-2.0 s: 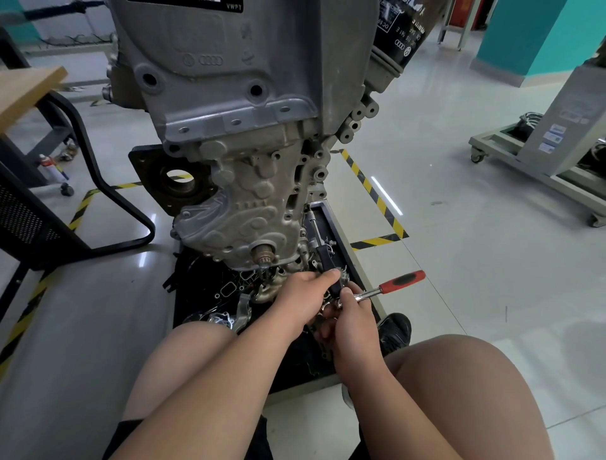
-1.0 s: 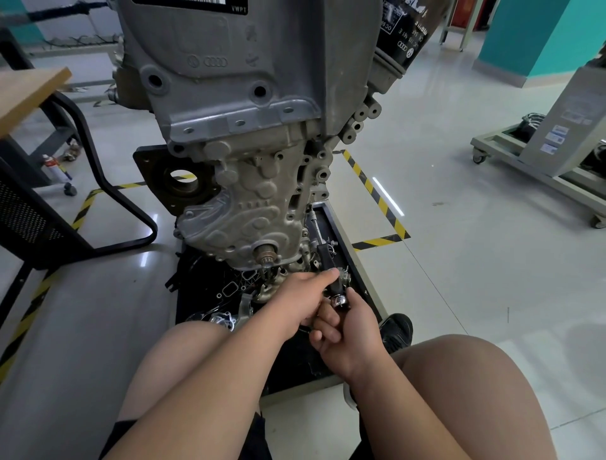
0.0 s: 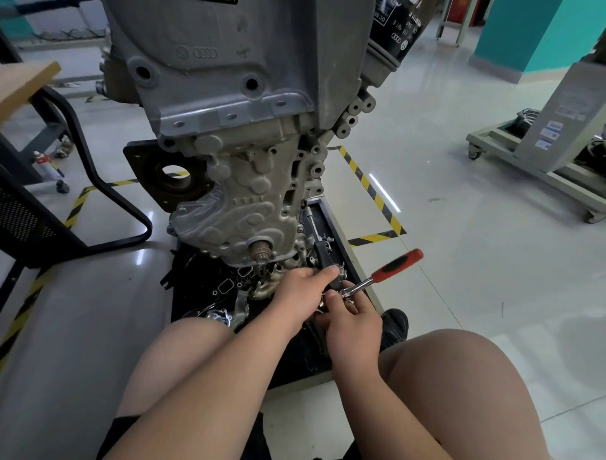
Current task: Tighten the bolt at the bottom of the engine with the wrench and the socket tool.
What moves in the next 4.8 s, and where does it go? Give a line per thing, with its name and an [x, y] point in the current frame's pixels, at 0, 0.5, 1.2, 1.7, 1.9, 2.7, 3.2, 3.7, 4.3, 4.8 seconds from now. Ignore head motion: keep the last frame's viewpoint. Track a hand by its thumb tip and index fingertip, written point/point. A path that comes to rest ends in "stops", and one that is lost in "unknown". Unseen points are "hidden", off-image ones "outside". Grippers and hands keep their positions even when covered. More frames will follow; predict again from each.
red-handled ratchet wrench: [377, 276] [369, 277] [335, 299] [374, 287] [378, 273] [336, 297] [332, 300] [374, 287] [370, 281] [333, 298]
left hand: [335, 264]/[334, 284] [330, 258]/[331, 280] [329, 267]/[329, 281] [332, 265]/[331, 283] [333, 263]/[332, 282] [327, 266]/[323, 283] [324, 263]/[326, 282] [329, 264]/[328, 282] [326, 256]/[328, 276] [326, 264]/[326, 283]
right hand: [331, 289]/[333, 281] [322, 287]/[324, 284] [336, 289]/[320, 296] [337, 286]/[327, 294] [334, 284]/[339, 266] [341, 285]/[322, 307] [333, 287]/[311, 298] [335, 285]/[321, 292] [326, 284]/[324, 279] [335, 286]/[313, 294]

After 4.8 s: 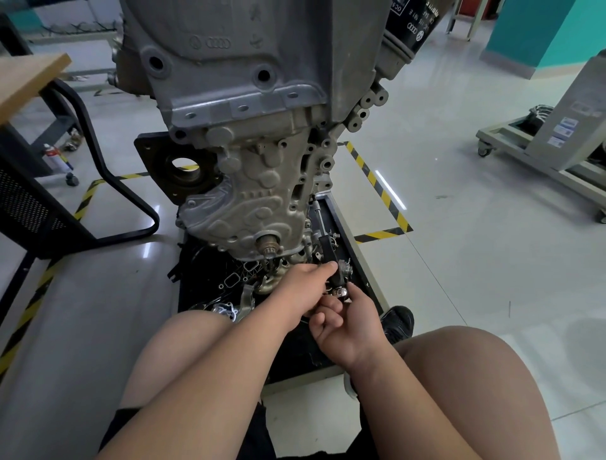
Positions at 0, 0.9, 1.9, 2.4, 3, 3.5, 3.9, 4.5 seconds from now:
red-handled ratchet wrench: [341, 293] [348, 267] [337, 292] [370, 294] [334, 267] [377, 259] [337, 294] [361, 297]
right hand: [343, 281]/[321, 288] [328, 282]/[345, 245] [343, 279]/[317, 300] [337, 280]/[315, 301] [324, 284]/[339, 250] [332, 275]/[341, 286] [336, 283]/[320, 293] [336, 282]/[319, 288]

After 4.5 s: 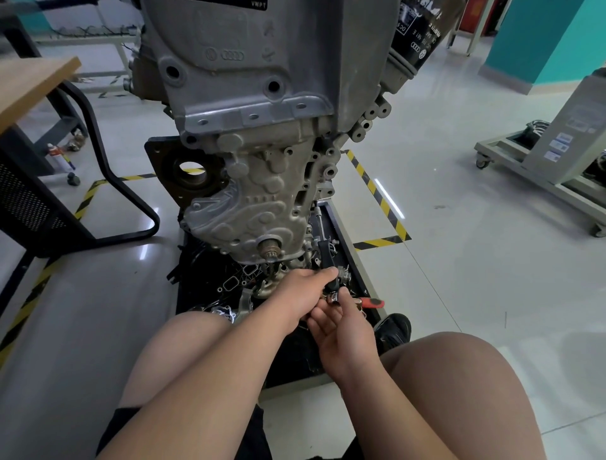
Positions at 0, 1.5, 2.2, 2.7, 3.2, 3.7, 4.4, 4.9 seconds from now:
red-handled ratchet wrench: [361, 303] [362, 302] [358, 304] [376, 280] [350, 265] [374, 292] [359, 303] [356, 273]
right hand: [336, 287]/[320, 293] [341, 286]/[322, 302] [341, 286]/[318, 304] [327, 286]/[337, 302] [323, 285]/[336, 289] [344, 279]/[328, 305] [345, 284]/[320, 308] [320, 287]/[335, 298]

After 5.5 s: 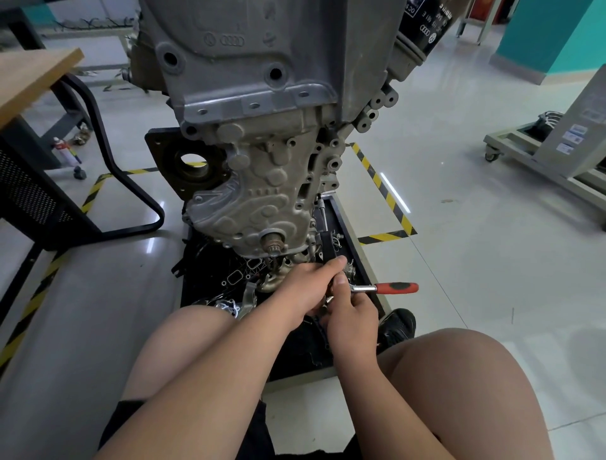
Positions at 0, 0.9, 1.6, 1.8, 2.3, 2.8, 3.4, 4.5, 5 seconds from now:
red-handled ratchet wrench: [378, 288] [367, 296] [357, 272] [378, 276] [364, 302] [361, 297] [379, 275] [374, 266] [385, 276]
left hand: [343, 255]/[342, 279] [336, 260]/[334, 277] [338, 259]/[337, 279] [340, 259]/[333, 280] [340, 262]/[340, 279] [339, 260]/[339, 280] [341, 260]/[327, 278] [340, 253]/[334, 275] [341, 257]/[332, 275]
right hand: [341, 274]/[331, 305] [341, 280]/[322, 306] [324, 283]/[337, 294] [329, 280]/[337, 304] [348, 284]/[319, 301] [343, 276]/[320, 302] [328, 276]/[342, 301] [332, 278]/[338, 286] [343, 274]/[336, 291]

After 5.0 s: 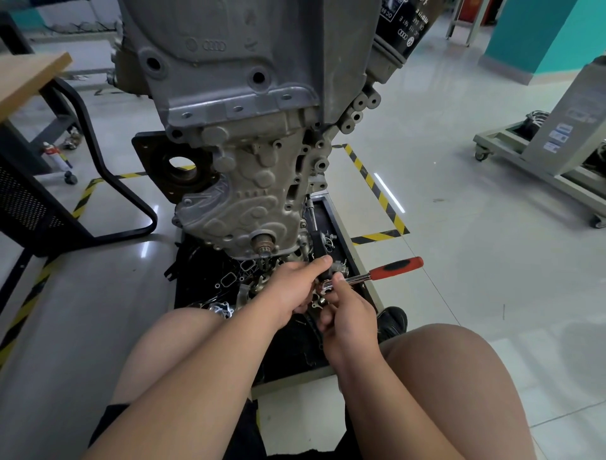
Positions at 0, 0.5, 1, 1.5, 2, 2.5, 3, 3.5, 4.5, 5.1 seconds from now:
red-handled ratchet wrench: [373, 274] [371, 280] [368, 285] [389, 286] [412, 248] [393, 247] [391, 248] [395, 249] [397, 252] [384, 247]
black-handled socket driver: [318, 244] [318, 243] [319, 244] [332, 265] [339, 263] [325, 272] [323, 271] [329, 265] [330, 262] [316, 271]
handful of steel bolts: hidden hidden hidden [285, 280] [263, 280] [254, 277] [259, 272] [262, 275] [268, 271] [251, 266]
left hand: [330, 257]/[322, 274] [331, 257]/[320, 276] [329, 253]/[322, 273] [284, 276]/[301, 261] [268, 246]/[275, 249] [254, 234]/[262, 244] [261, 260]/[269, 254] [268, 275]/[272, 253] [280, 251]/[285, 247] [250, 238]/[258, 238]
right hand: [332, 273]/[325, 290] [336, 273]/[328, 286] [336, 273]/[327, 285] [347, 288]/[344, 293] [374, 275]/[369, 288] [369, 274]/[365, 280] [367, 283]/[365, 288] [369, 274]/[367, 280] [370, 274]/[370, 282] [362, 280]/[359, 287]

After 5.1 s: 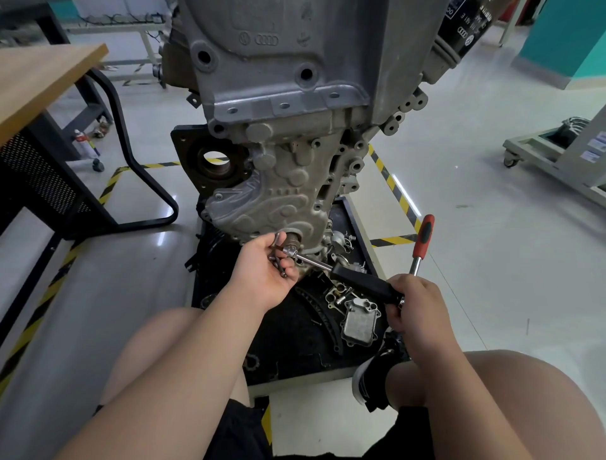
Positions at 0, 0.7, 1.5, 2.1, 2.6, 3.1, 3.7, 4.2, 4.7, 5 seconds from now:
red-handled ratchet wrench: [419, 254] [433, 260] [423, 259] [444, 272] [413, 311] [436, 285] [427, 274] [440, 261] [432, 245] [438, 261]
black-handled socket driver: [346, 274] [360, 263] [350, 272] [363, 272] [379, 258] [370, 247] [366, 247] [370, 238] [363, 231] [368, 225]
handful of steel bolts: [278, 265] [278, 265] [275, 260] [294, 252] [334, 222] hidden hidden hidden hidden hidden
single steel bolt: [276, 238] [281, 239] [286, 240] [303, 229] [340, 197] hidden hidden hidden hidden hidden
left hand: [279, 236]/[287, 237] [285, 243]/[286, 245] [282, 233]/[285, 235] [305, 228]/[306, 222] [338, 196]/[348, 196] [343, 182]/[353, 186] [348, 186]/[347, 183] [350, 179]/[358, 182] [348, 182]/[353, 188] [368, 233]/[370, 254]
right hand: [393, 287]/[390, 294] [401, 279]/[401, 290] [395, 286]/[392, 293] [406, 293]/[405, 304] [400, 295]/[387, 295] [392, 285]/[381, 288] [373, 278]/[380, 256] [379, 264]/[385, 248] [373, 252]/[376, 238] [383, 254]/[374, 258]

